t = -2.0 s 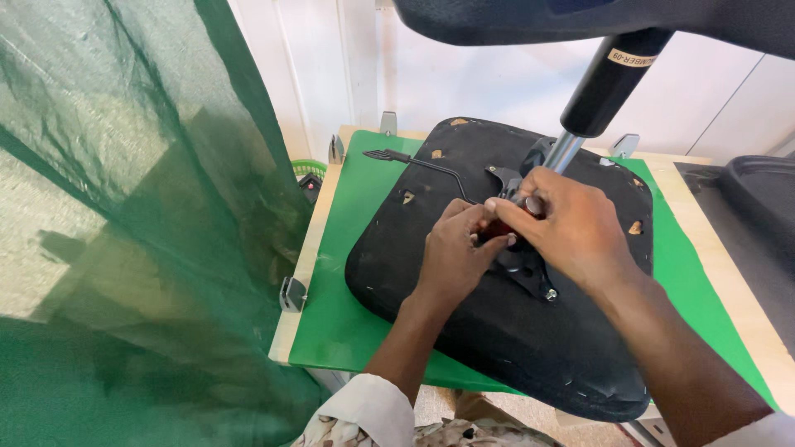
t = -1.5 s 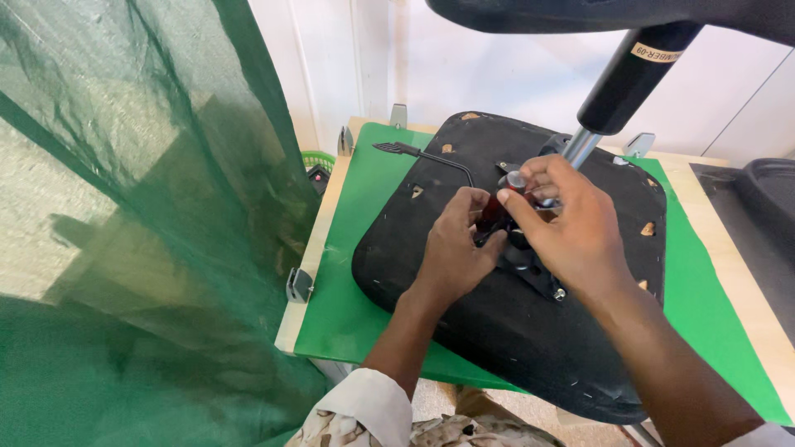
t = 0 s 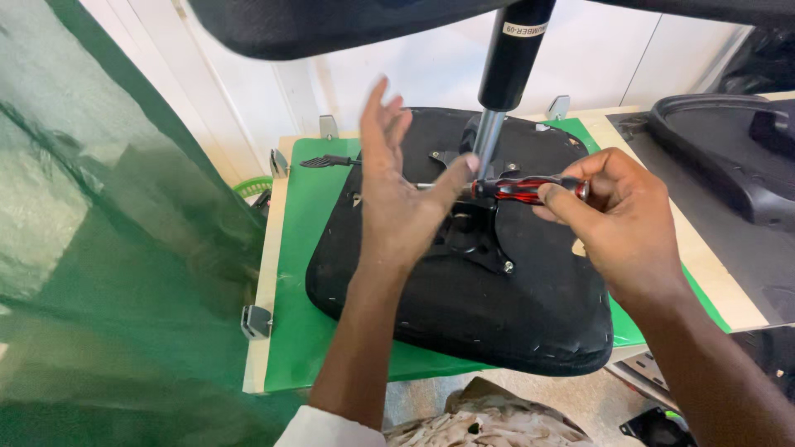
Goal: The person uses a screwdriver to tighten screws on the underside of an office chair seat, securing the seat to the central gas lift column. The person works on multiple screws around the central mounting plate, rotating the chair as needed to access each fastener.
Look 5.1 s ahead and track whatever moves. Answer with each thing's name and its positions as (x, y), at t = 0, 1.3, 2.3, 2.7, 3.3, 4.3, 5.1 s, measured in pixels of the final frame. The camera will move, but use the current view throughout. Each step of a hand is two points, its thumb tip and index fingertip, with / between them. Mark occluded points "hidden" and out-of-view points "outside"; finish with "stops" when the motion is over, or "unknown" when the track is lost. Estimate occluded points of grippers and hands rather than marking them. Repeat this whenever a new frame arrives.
red and black screwdriver: (509, 189) (603, 141) (636, 132) (624, 136) (599, 152) (577, 186) hidden
black office chair: (465, 226) (519, 212) (550, 213) (510, 208) (512, 207) (452, 208) (488, 262)
left hand: (473, 166)/(386, 88) (554, 105)/(555, 90) (615, 59)/outside (509, 20)/outside (540, 14)/outside (395, 214)/(333, 199) (416, 244)/(351, 243)
right hand: (550, 193)/(562, 187) (653, 149)/(660, 153) (689, 144)/(697, 149) (674, 154)/(683, 161) (648, 169)/(660, 177) (614, 197)/(624, 202) (569, 220)/(567, 207)

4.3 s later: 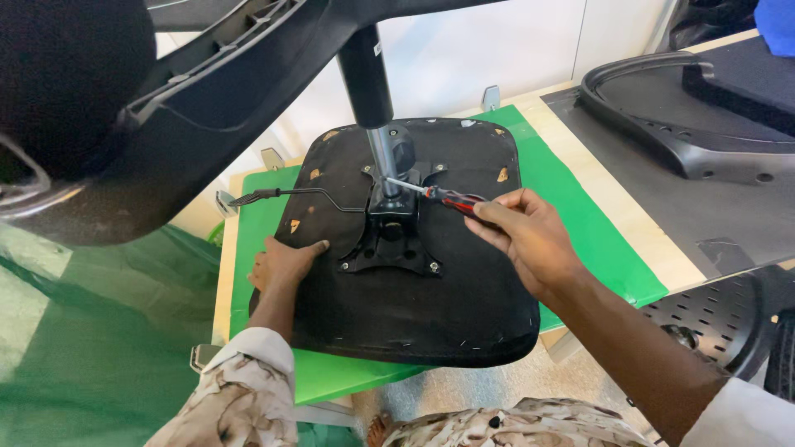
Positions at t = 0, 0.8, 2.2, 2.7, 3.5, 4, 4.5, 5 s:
red and black screwdriver: (450, 199) hidden (464, 246) (494, 273) (515, 202) (481, 191) (495, 224) (509, 222)
black office chair: (394, 226) (429, 272) (466, 216) (467, 215) (425, 212) (398, 217) (401, 214) (415, 206)
left hand: (327, 246)/(269, 242) (348, 271)/(292, 280) (356, 260)/(337, 262) (363, 219)/(349, 202) (377, 235)/(376, 255) (409, 256)/(410, 273) (402, 258)/(413, 256) (450, 237)/(458, 231)
right hand: (483, 204)/(494, 206) (471, 225)/(473, 212) (471, 274)/(468, 271) (505, 301)/(519, 307) (514, 225)/(520, 229) (484, 216)/(497, 221) (497, 249)/(509, 252) (511, 248)/(523, 252)

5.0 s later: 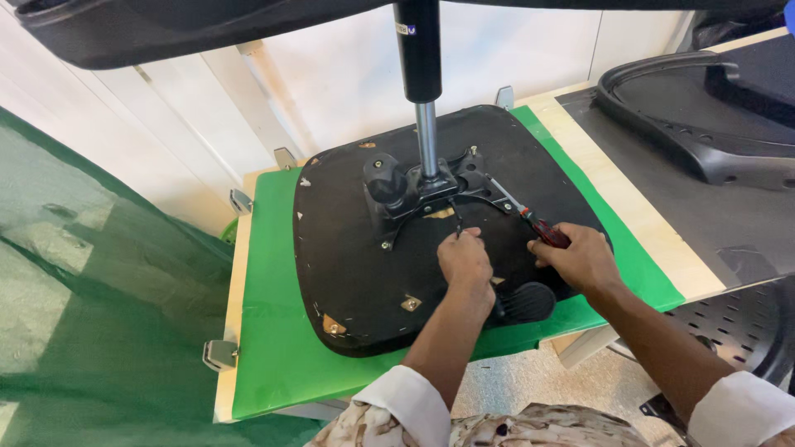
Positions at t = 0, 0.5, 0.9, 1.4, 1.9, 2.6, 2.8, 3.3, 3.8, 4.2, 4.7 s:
red and black screwdriver: (532, 220) (512, 217) (505, 213) (469, 208) (463, 225) (463, 225) (463, 224) (451, 232) (467, 219) (445, 211) (444, 223)
left hand: (470, 233)/(478, 228) (423, 243)/(425, 245) (383, 257)/(385, 257) (387, 258)/(392, 260) (413, 251)/(416, 256) (427, 235)/(432, 238) (427, 237)/(432, 243) (419, 220)/(431, 226) (405, 229)/(412, 229) (409, 226)/(391, 186) (437, 228)/(440, 215)
right hand: (533, 247)/(545, 251) (513, 248)/(524, 254) (504, 242)/(513, 251) (466, 240)/(490, 247) (461, 261)/(484, 259) (465, 262)/(483, 258) (469, 259)/(489, 255) (467, 261)/(491, 253) (468, 248)/(495, 242) (455, 231)/(463, 212) (424, 236)/(446, 212)

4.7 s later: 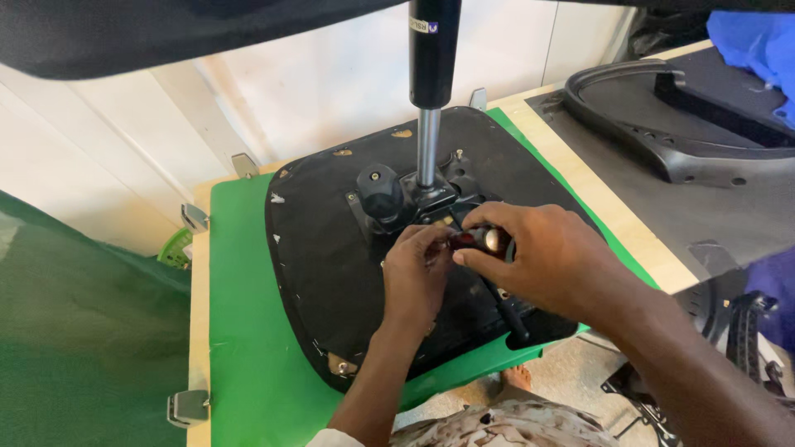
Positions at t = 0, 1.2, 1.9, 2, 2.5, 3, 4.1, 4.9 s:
red and black screwdriver: (465, 241) (456, 259) (459, 264) (460, 263) (464, 259) (460, 263) (442, 285) (422, 251)
left hand: (448, 245)/(450, 230) (449, 263)/(452, 232) (449, 255)/(425, 231) (448, 254)/(426, 235) (455, 248)/(456, 243) (454, 248)/(448, 242) (426, 265)/(434, 270) (397, 255)/(410, 261)
right hand: (458, 261)/(472, 230) (461, 294)/(483, 264) (474, 306)/(489, 278) (470, 305)/(490, 281) (473, 304)/(492, 286) (472, 297)/(483, 294) (458, 315)/(476, 310) (434, 256)/(460, 250)

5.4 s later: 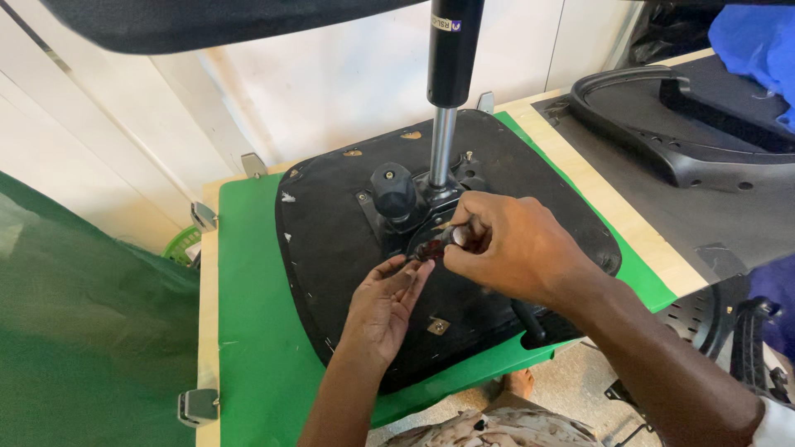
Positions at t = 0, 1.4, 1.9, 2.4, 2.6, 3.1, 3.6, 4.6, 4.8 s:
red and black screwdriver: (432, 248) (399, 237) (406, 237) (403, 235) (409, 226) (408, 243) (414, 238) (406, 232) (407, 239)
left hand: (410, 270)/(402, 257) (424, 236)/(409, 214) (429, 231)/(411, 222) (427, 231)/(416, 223) (426, 235)/(421, 212) (431, 244)/(415, 233) (432, 241)/(408, 218) (418, 240)/(408, 223) (431, 244)/(413, 227)
right hand: (446, 252)/(469, 248) (408, 226)/(438, 236) (412, 224)/(429, 201) (404, 213)/(444, 239) (401, 226)/(438, 207) (409, 202)/(452, 228) (421, 226)/(449, 228) (412, 224)/(429, 216) (408, 218)/(438, 226)

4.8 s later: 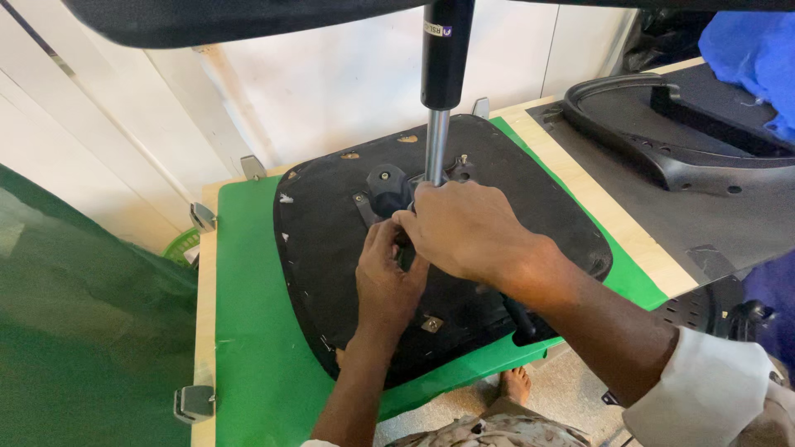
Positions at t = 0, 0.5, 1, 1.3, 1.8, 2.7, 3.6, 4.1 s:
red and black screwdriver: (402, 238) (415, 221) (406, 241) (409, 232) (400, 242) (410, 230) (416, 235) (407, 239)
right hand: (402, 217)/(433, 225) (406, 228)/(444, 214) (395, 211)/(447, 240) (402, 245)/(409, 202) (396, 223)/(435, 231) (407, 226)/(440, 212) (413, 251)/(428, 225) (395, 232)/(423, 210)

